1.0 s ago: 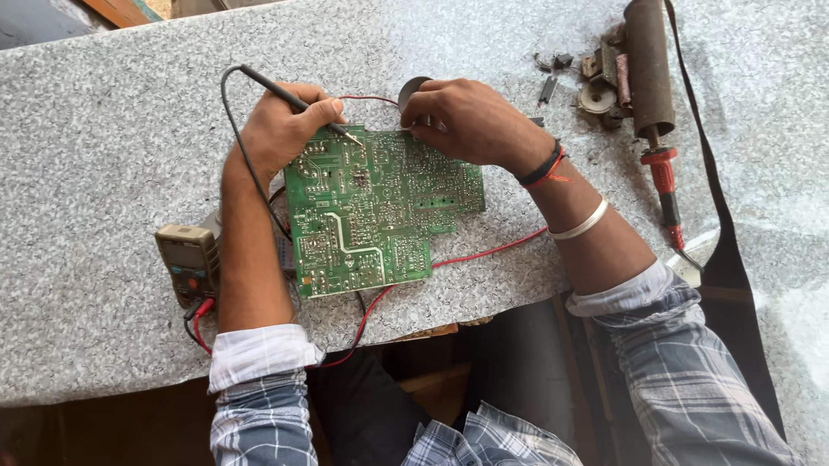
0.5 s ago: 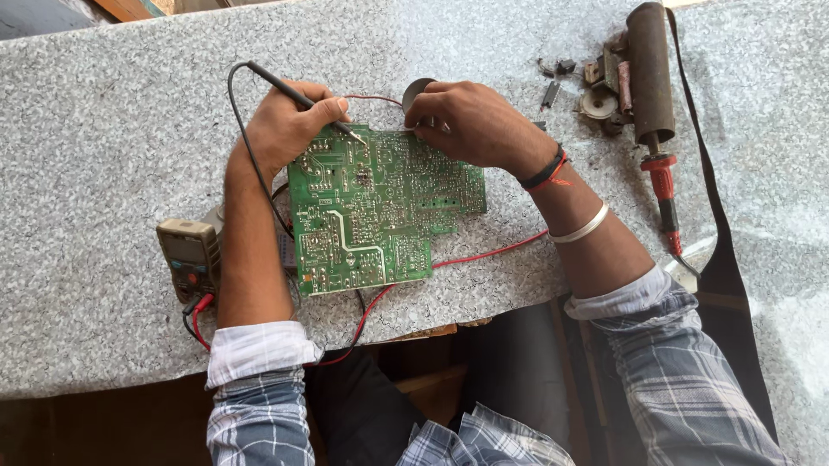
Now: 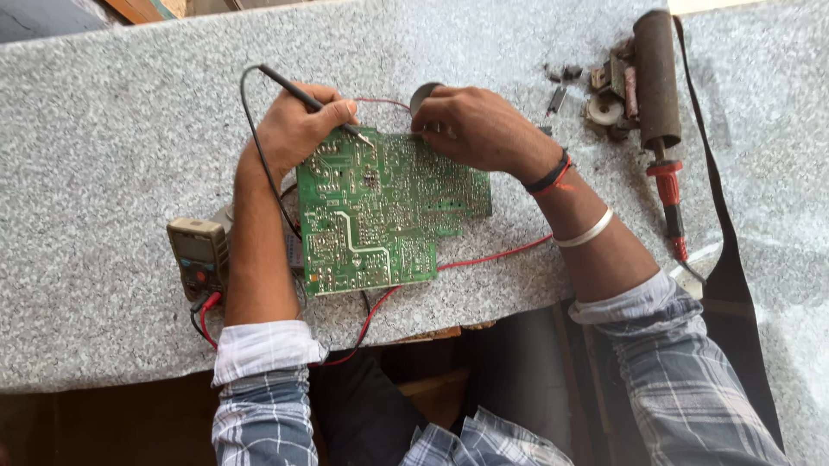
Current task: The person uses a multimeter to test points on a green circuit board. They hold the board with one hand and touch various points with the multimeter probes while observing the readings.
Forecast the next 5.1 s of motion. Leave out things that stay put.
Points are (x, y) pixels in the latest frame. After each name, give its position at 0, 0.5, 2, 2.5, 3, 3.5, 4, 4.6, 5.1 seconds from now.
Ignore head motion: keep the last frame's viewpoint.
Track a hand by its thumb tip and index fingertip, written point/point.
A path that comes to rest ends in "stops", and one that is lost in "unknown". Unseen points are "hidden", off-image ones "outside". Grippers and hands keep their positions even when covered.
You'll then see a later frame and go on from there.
right hand: (423, 139)/(420, 131) (426, 107)/(423, 107) (434, 127)/(430, 128) (445, 116)/(437, 115) (447, 111)/(436, 107) (446, 106)/(436, 101) (458, 64)/(456, 53) (436, 95)/(434, 90) (436, 97)/(435, 91)

